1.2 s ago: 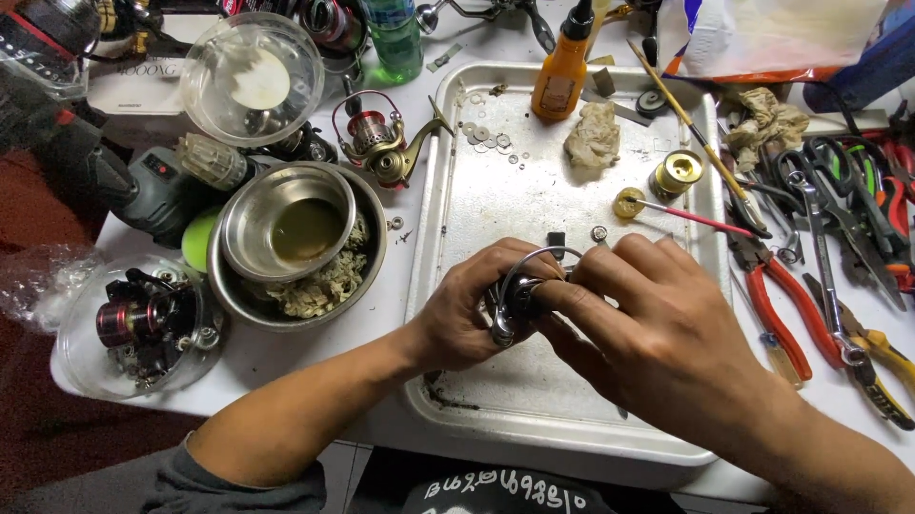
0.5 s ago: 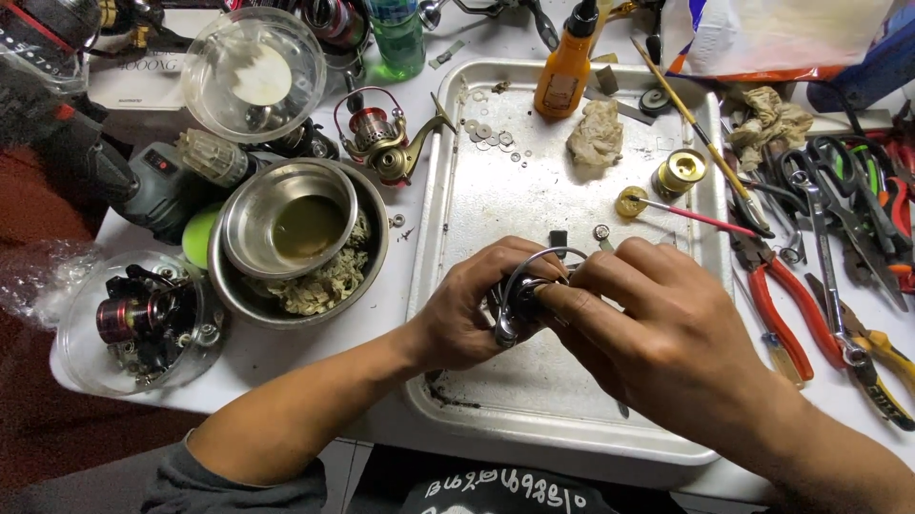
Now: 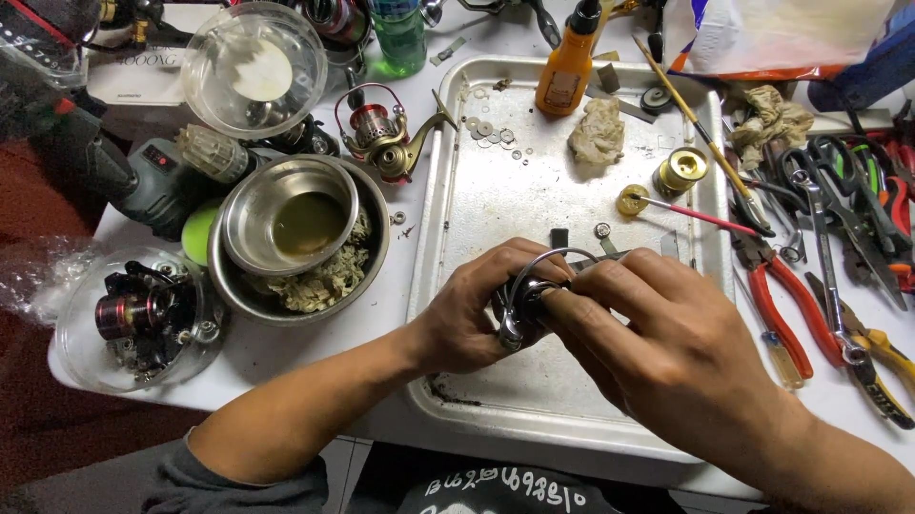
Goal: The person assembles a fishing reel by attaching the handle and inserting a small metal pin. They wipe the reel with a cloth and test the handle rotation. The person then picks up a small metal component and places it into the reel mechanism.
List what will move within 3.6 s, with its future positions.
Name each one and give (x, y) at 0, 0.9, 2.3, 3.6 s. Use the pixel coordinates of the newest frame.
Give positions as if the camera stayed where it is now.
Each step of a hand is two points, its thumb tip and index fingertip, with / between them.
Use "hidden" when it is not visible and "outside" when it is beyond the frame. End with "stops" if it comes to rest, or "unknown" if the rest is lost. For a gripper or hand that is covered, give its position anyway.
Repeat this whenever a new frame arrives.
black spinning fishing reel with silver bail: (530, 301) (533, 289) (539, 285) (421, 193)
left hand: (556, 324)/(561, 276) (552, 319)/(562, 263) (557, 321)/(560, 274) (408, 190)/(424, 143)
right hand: (551, 314)/(546, 297) (546, 305)/(549, 291) (558, 294)/(551, 269) (691, 333)/(731, 350)

